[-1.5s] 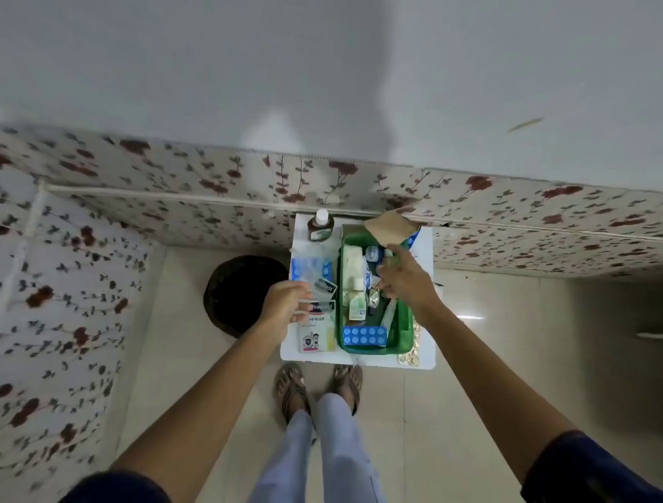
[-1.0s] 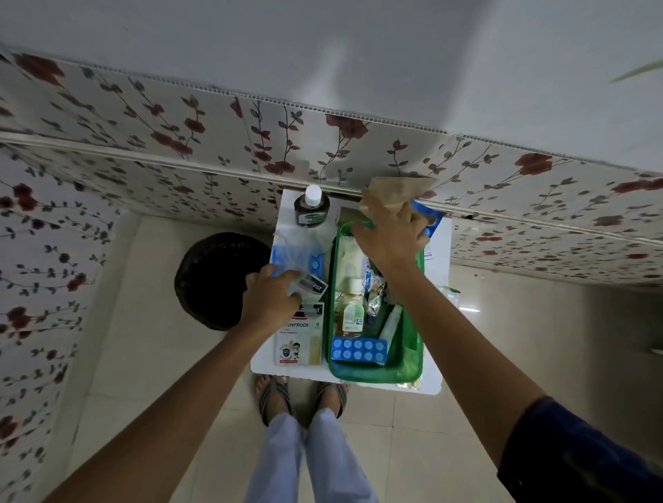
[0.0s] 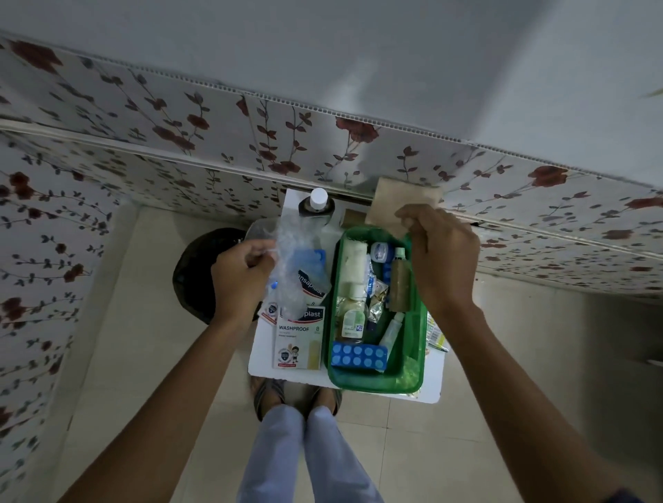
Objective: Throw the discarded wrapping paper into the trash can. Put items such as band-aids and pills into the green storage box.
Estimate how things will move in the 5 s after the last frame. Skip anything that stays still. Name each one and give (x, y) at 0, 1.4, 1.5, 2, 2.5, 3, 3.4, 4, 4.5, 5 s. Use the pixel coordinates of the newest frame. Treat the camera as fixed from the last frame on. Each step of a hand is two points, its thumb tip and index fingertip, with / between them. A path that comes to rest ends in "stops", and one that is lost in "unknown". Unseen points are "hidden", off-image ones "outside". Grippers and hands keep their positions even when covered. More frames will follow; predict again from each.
brown wrapping paper: (400, 201) (205, 318) (196, 313) (214, 284) (228, 276) stops
clear plastic wrapper: (295, 259) (193, 276) (201, 273) (225, 265) (243, 262) (243, 262) hidden hidden hidden hidden
Hansaplast band-aid packs: (299, 324) (299, 324) (299, 324) (299, 324) (299, 324) (294, 320) (299, 330) (361, 318) (363, 305) (378, 282)
blue pill blister pack: (307, 260) (307, 260) (307, 260) (307, 260) (307, 260) (307, 260) (307, 260) (294, 264) (282, 261) (289, 254)
left hand: (271, 253)/(274, 242) (179, 302)/(169, 281) (166, 298)/(150, 275) (159, 291)/(159, 278) (260, 300)/(260, 294) (303, 313)/(265, 299) (294, 310)/(283, 317) (291, 281)/(289, 281) (293, 271)/(273, 254) (289, 257)/(296, 237)
right hand: (418, 219)/(400, 210) (177, 305)/(173, 263) (187, 291)/(183, 281) (213, 278)/(215, 271) (331, 294)/(314, 282) (397, 309)/(387, 304) (342, 322)/(348, 290) (375, 312)/(382, 300) (399, 296)/(385, 275) (390, 273)/(394, 254)

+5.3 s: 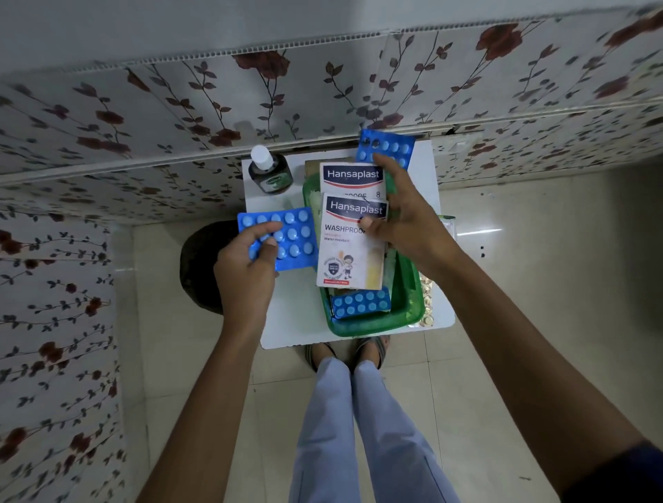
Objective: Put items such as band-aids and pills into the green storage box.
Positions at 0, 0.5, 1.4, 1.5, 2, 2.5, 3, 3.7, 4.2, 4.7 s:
Hansaplast band-aid packs: (351, 226) (355, 286) (380, 275) stops
blue pill blister pack: (278, 239) (279, 237) (304, 211) (287, 205) (349, 231) (371, 206) (374, 217) stops
cotton swab packet: (448, 225) (448, 225) (459, 214) (457, 190) (339, 212) stops
gold pill blister strip: (427, 302) (427, 302) (427, 302) (427, 302) (427, 302) (427, 302) (430, 296) (347, 288) stops
darker blue pill blister pack: (385, 147) (385, 147) (385, 147) (385, 147) (385, 147) (385, 147) (385, 147) (380, 147) (396, 177) (379, 299)
Dettol bottle: (269, 171) (269, 171) (269, 171) (269, 171) (269, 171) (269, 171) (269, 171) (269, 173) (256, 185) (271, 206)
left hand: (269, 237)/(279, 223) (271, 238)/(280, 225) (297, 219)/(268, 186) (274, 212)/(245, 182) (339, 233)/(327, 206) (353, 203)/(343, 185) (352, 209)/(348, 192) (285, 182)/(264, 164) (265, 198)/(244, 180) (282, 216)/(262, 197)
right hand: (361, 223)/(374, 159) (364, 262)/(360, 245) (461, 217)/(481, 207) (462, 195)/(479, 185) (452, 223)/(447, 199) (449, 297)/(450, 280) (433, 296)/(436, 285) (389, 152)/(388, 137) (430, 174)/(427, 163) (393, 286)/(372, 265)

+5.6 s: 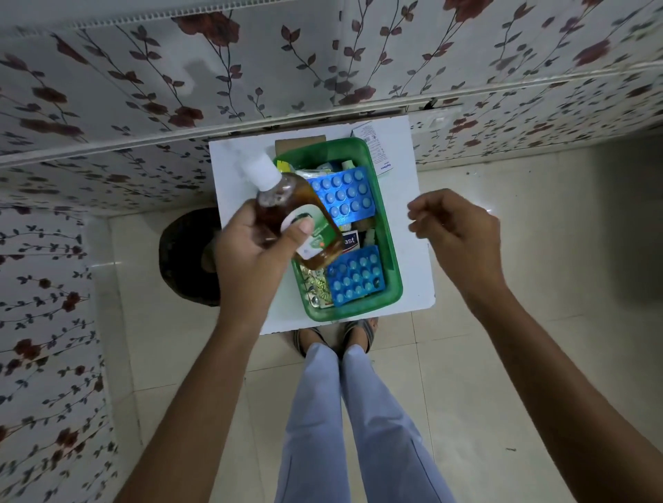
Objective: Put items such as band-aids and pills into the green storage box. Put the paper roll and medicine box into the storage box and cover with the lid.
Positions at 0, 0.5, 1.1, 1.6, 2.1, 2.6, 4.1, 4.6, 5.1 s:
Dettol bottle: (296, 216) (354, 262) (369, 253) (365, 237) (365, 237) (365, 237) (365, 237) (365, 237) hidden
white medicine box: (372, 148) (372, 148) (372, 148) (365, 127) (364, 153) (332, 263) (345, 279) (345, 279) hidden
brown paper roll: (299, 144) (299, 144) (299, 144) (299, 144) (297, 146) (231, 201) (316, 280) (316, 280) hidden
green storage box: (337, 229) (337, 229) (337, 229) (337, 229) (337, 229) (337, 229) (338, 229) (287, 214) (295, 234)
green lid with yellow label: hidden hidden hidden hidden hidden hidden hidden (375, 219) (334, 212)
left hand: (311, 223)/(295, 203) (359, 257)/(339, 231) (361, 253)/(341, 249) (258, 135)/(265, 142) (271, 165)/(279, 143) (240, 220)/(218, 206) (291, 245)/(295, 241) (240, 242)/(249, 222) (275, 229)/(283, 230)
right hand: (428, 218)/(411, 207) (433, 238)/(415, 233) (407, 169)/(394, 162) (369, 159)/(357, 138) (369, 185)/(364, 119) (330, 287)/(339, 253) (397, 227)/(399, 214) (402, 222)/(396, 211) (312, 253)/(335, 215)

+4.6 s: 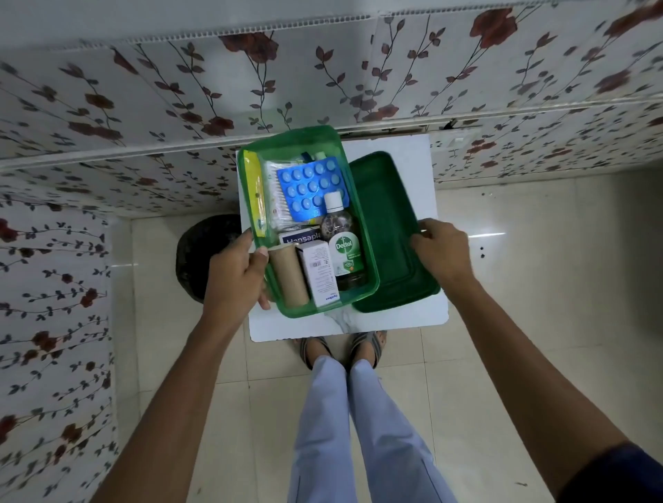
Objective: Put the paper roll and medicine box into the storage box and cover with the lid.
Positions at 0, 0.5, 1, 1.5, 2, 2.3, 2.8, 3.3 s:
green storage box: (308, 221) (315, 241) (336, 233) (341, 228) stops
green lid with yellow label: (392, 231) (353, 222) (340, 228) (340, 230) (341, 230) (341, 225) (339, 224) (345, 224)
left hand: (261, 245)/(270, 227) (295, 235)/(302, 237) (300, 215)/(300, 199) (301, 211)/(287, 199) (293, 169)/(286, 181) (300, 201)/(291, 207) (324, 263)/(303, 256) (342, 311)/(318, 288)
right hand: (418, 235)/(412, 225) (330, 260)/(354, 224) (332, 266)/(365, 192) (345, 214)/(371, 172) (353, 137)/(360, 145) (363, 173)/(376, 182) (372, 249)/(390, 226) (378, 291)/(401, 271)

